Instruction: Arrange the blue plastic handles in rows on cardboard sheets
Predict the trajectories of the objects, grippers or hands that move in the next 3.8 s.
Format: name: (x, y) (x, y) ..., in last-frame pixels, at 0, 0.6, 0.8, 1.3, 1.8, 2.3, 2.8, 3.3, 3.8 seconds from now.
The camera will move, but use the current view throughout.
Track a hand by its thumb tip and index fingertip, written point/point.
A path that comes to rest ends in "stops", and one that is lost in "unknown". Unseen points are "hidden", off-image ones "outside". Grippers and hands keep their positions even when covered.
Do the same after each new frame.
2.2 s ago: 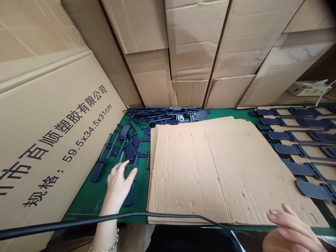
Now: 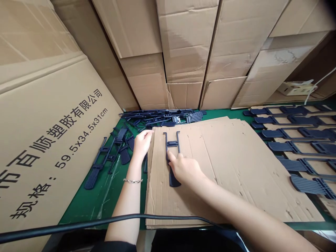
blue plastic handle: (173, 158) (169, 155) (168, 157) (165, 161) (165, 161) stops
blue plastic handle: hidden hidden hidden hidden hidden hidden hidden (168, 119) (185, 126)
right hand: (172, 164)/(170, 153) (174, 152)/(171, 147) (174, 152)/(171, 151) (170, 128)/(172, 126) (167, 130)/(168, 126) (166, 129)/(167, 125) (166, 126)/(167, 122) (176, 121)/(172, 119) (204, 126)/(192, 123)

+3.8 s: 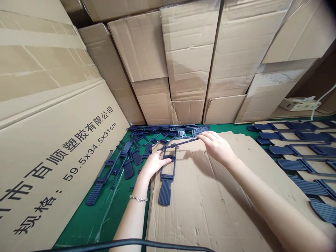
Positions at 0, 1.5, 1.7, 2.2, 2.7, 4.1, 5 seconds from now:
blue plastic handle: (167, 174) (168, 173) (168, 173) (168, 173) (166, 166) (169, 163) (170, 163)
blue plastic handle: (190, 141) (203, 141) (205, 141) (212, 138) (212, 139) (211, 152) (219, 190)
blue plastic handle: hidden (133, 142) (133, 143) (145, 156) stops
left hand: (171, 159)/(166, 151) (114, 148)/(118, 148) (115, 149)/(119, 148) (131, 147)/(125, 140) (185, 180)/(180, 163) (172, 158)/(173, 150) (154, 194)/(155, 184)
right hand: (208, 141)/(197, 137) (213, 153)/(211, 150) (214, 153)/(212, 150) (219, 151)/(217, 149) (219, 151)/(218, 150) (217, 164)/(217, 160) (209, 199)/(213, 177)

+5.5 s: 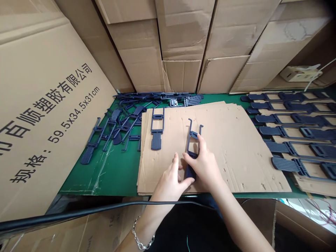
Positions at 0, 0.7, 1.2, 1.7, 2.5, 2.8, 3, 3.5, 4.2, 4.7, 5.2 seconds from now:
blue plastic handle: (192, 152) (156, 170) (155, 175) (154, 172) (155, 172) (154, 171) stops
left hand: (191, 178)/(180, 155) (160, 193)/(145, 173) (158, 200)/(143, 180) (158, 205)/(141, 179) (154, 207)/(144, 177) (140, 177)/(135, 159) (158, 148)/(154, 136) (168, 142)/(162, 130) (160, 156)/(147, 138) (162, 159)/(150, 144) (163, 156)/(151, 142)
right hand: (186, 153)/(197, 134) (152, 180)/(155, 152) (153, 185)/(152, 159) (149, 179)/(152, 155) (152, 180)/(155, 156) (160, 176)/(162, 155) (173, 169)/(174, 152) (180, 167)/(176, 155) (182, 168)/(178, 159) (182, 169)/(179, 157) (183, 170)/(180, 156)

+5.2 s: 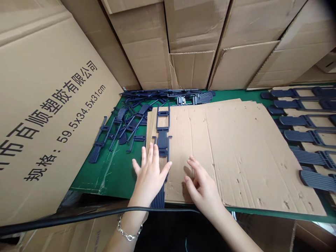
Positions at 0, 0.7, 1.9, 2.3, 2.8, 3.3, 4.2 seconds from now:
blue plastic handle: (137, 122) (137, 122) (137, 121) (135, 118) (169, 106) (216, 157) (215, 157)
left hand: (169, 161)/(156, 144) (174, 157)/(163, 142) (145, 114)/(141, 108) (142, 111)/(133, 103) (180, 113)/(176, 89) (206, 167)/(222, 165) (129, 156)/(131, 152)
right hand: (189, 177)/(186, 162) (189, 177)/(187, 161) (188, 177)/(185, 164) (189, 177)/(185, 164) (199, 165)/(193, 158) (226, 155)/(223, 144) (210, 150)/(206, 136)

